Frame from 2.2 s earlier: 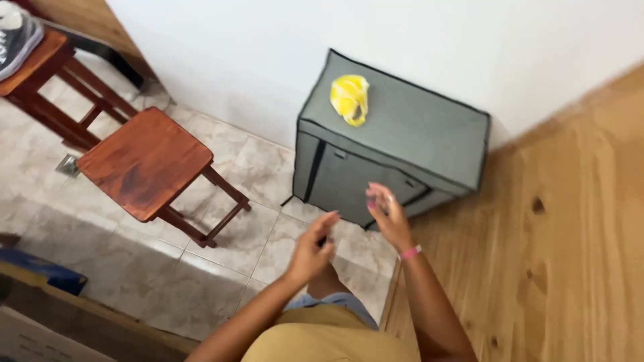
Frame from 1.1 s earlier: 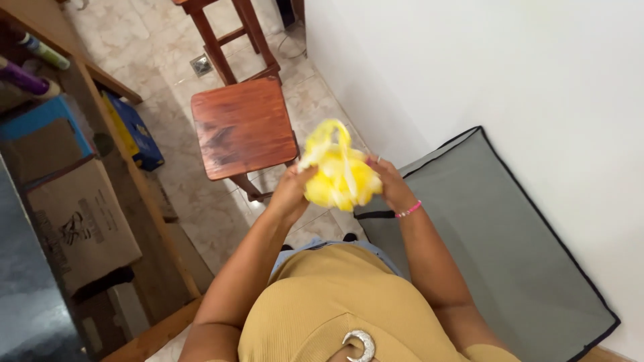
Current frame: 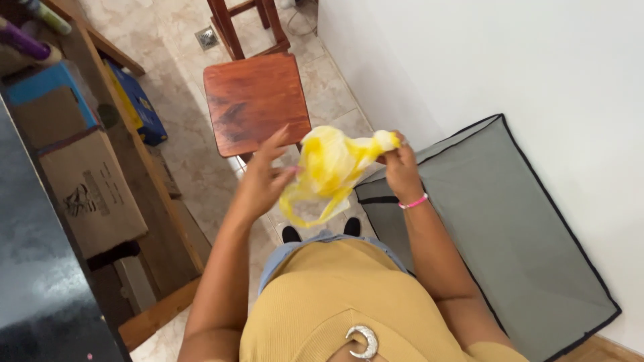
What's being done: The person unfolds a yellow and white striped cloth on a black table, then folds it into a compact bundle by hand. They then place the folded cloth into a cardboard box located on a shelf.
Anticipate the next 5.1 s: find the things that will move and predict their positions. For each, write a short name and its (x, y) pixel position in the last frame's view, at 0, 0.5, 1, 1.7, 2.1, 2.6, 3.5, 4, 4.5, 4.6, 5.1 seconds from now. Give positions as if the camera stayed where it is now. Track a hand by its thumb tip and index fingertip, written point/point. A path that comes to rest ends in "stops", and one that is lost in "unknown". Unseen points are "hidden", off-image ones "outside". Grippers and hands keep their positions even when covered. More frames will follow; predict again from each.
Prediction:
yellow and white striped plastic bag: (330, 166) (319, 165) (301, 182) (304, 179) (298, 169) (314, 173) (282, 206) (267, 207) (236, 224) (232, 222) (276, 170)
left hand: (295, 172)/(283, 129) (249, 145)/(250, 149) (241, 140)/(250, 152) (297, 180)/(278, 167) (207, 137)/(214, 134) (263, 200)/(260, 201) (216, 210)/(174, 193) (207, 224)/(208, 224) (138, 244)/(140, 238) (120, 249)/(125, 244) (141, 217)/(159, 216)
right hand: (385, 141)/(377, 138) (403, 129)/(406, 123) (361, 179)/(349, 172) (355, 170)/(350, 166) (387, 131)/(383, 124) (387, 187)/(379, 173) (387, 223)/(390, 178) (317, 238)/(302, 224) (320, 217)/(325, 211) (323, 196)/(327, 194) (394, 123)/(389, 126)

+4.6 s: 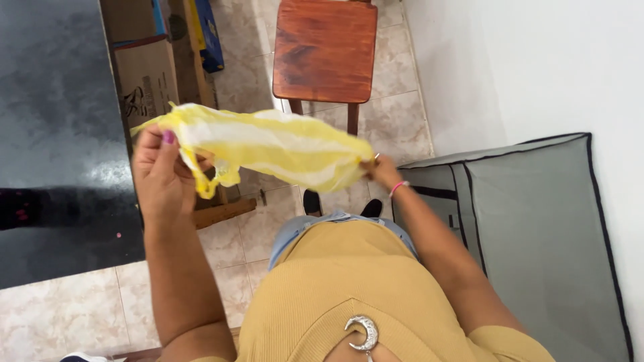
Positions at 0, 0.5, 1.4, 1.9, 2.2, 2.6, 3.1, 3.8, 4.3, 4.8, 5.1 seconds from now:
yellow and white striped plastic bag: (270, 147) (328, 105) outside outside outside outside outside outside outside outside outside
left hand: (163, 133)/(168, 131) (188, 112)/(204, 119) outside outside (8, 202)/(16, 193) outside outside outside outside outside outside
right hand: (358, 160)/(363, 160) (462, 99)/(455, 102) outside outside outside outside outside outside outside outside outside

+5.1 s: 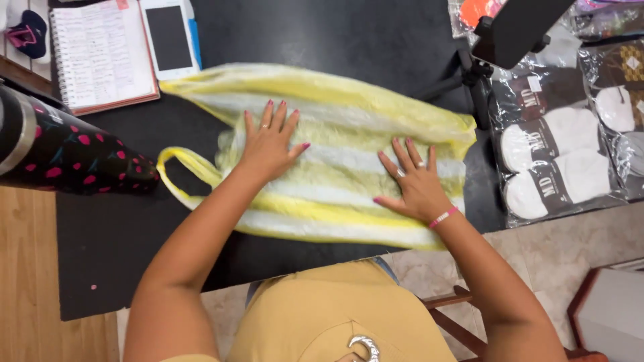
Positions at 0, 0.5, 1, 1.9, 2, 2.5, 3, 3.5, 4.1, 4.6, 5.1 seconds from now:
yellow and white striped plastic bag: (337, 159) (333, 180) (327, 169) (339, 169) (340, 166) (336, 164) (338, 165) (335, 163) (331, 155) (332, 157) (329, 161)
left hand: (308, 143)/(300, 113) (349, 131)/(351, 104) (274, 115)/(257, 89) (292, 271)/(285, 244) (280, 257)/(279, 242) (243, 221)/(231, 233) (240, 223)/(233, 219) (267, 239)/(273, 226) (244, 206)/(246, 206) (248, 201)/(242, 202) (334, 235)/(337, 213)
right hand: (376, 198)/(379, 153) (352, 153)/(349, 124) (368, 150)/(380, 115) (460, 229)/(444, 221) (461, 222)/(448, 216) (465, 216)/(462, 215) (459, 215)/(469, 214) (459, 226)/(456, 219) (465, 208)/(460, 208) (437, 204)/(436, 195) (368, 243)/(361, 213)

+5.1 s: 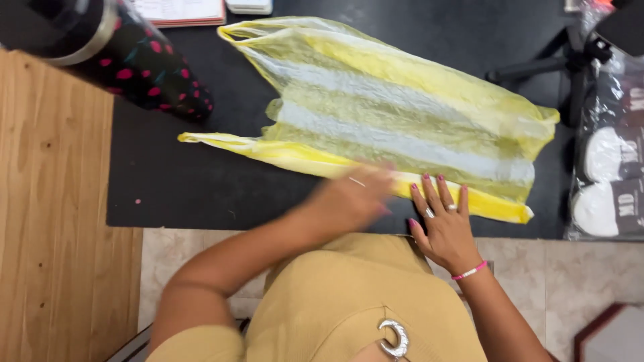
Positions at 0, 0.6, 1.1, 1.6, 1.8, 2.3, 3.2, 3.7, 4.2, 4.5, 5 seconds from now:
yellow and white striped plastic bag: (392, 126) (392, 121) (390, 119) (395, 114) (397, 113) (399, 119) (390, 117) (399, 112) stops
left hand: (382, 204)/(391, 182) (296, 185)/(305, 168) (281, 161)/(290, 155) (288, 133)/(283, 135) (294, 138)/(285, 135) (320, 151)/(315, 130) (289, 154)/(293, 144) (287, 124)/(287, 125) (304, 123)/(289, 123) (305, 124)/(289, 118) (358, 177)/(365, 147)
right hand: (410, 221)/(411, 189) (441, 225)/(430, 202) (495, 218)/(487, 205) (521, 191)/(513, 190) (509, 192)/(516, 177) (388, 198)/(386, 165) (487, 216)/(475, 195) (525, 180)/(518, 179) (466, 180)/(475, 160) (396, 188)/(398, 156) (408, 193)/(404, 163)

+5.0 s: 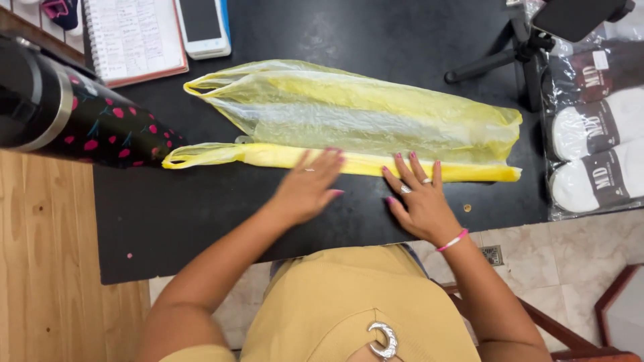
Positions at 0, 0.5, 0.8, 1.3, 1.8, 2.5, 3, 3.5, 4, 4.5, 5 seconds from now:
yellow and white striped plastic bag: (367, 126) (366, 128) (369, 125) (362, 131) (360, 127) (355, 129) (355, 130) (353, 133) (352, 145) (346, 140) (351, 144)
left hand: (340, 193)/(342, 163) (269, 170)/(274, 159) (261, 159)/(270, 156) (272, 148)/(262, 148) (280, 147)/(262, 149) (326, 184)/(331, 156) (267, 159)/(274, 152) (259, 147)/(260, 145) (271, 152)/(259, 147) (361, 187)/(365, 159) (291, 178)/(294, 156)
right hand: (391, 200)/(382, 172) (473, 197)/(461, 177) (494, 187)/(484, 173) (499, 158)/(503, 153) (398, 187)/(395, 159) (404, 189)/(394, 165) (489, 186)/(474, 167) (505, 160)/(498, 154) (462, 170)/(465, 167) (390, 195)/(384, 170) (420, 189)/(408, 168)

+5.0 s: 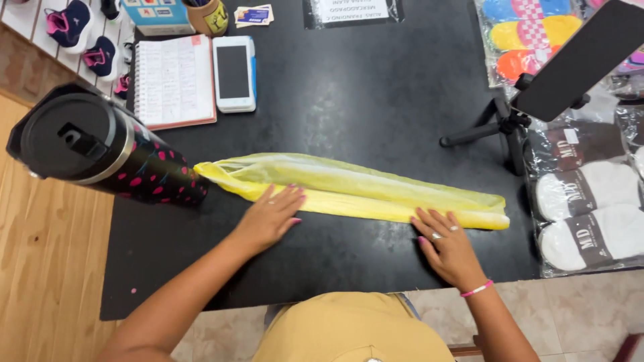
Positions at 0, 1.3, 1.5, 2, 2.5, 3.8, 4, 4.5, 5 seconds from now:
yellow and white striped plastic bag: (357, 193) (359, 186) (357, 186) (357, 193) (359, 188) (365, 181) (361, 179) (353, 178) (355, 176)
left hand: (301, 221)/(305, 201) (282, 179)/(267, 176) (284, 179)/(268, 175) (316, 191)/(309, 166) (307, 212)/(308, 184) (279, 159)/(267, 161) (283, 160)/(267, 159) (342, 173)/(337, 150) (419, 219)/(418, 180)
right hand: (420, 239)/(409, 218) (492, 207)/(491, 204) (487, 209)/(494, 200) (376, 229)/(372, 201) (413, 231)/(406, 205) (497, 208)/(492, 205) (492, 206)/(490, 204) stops

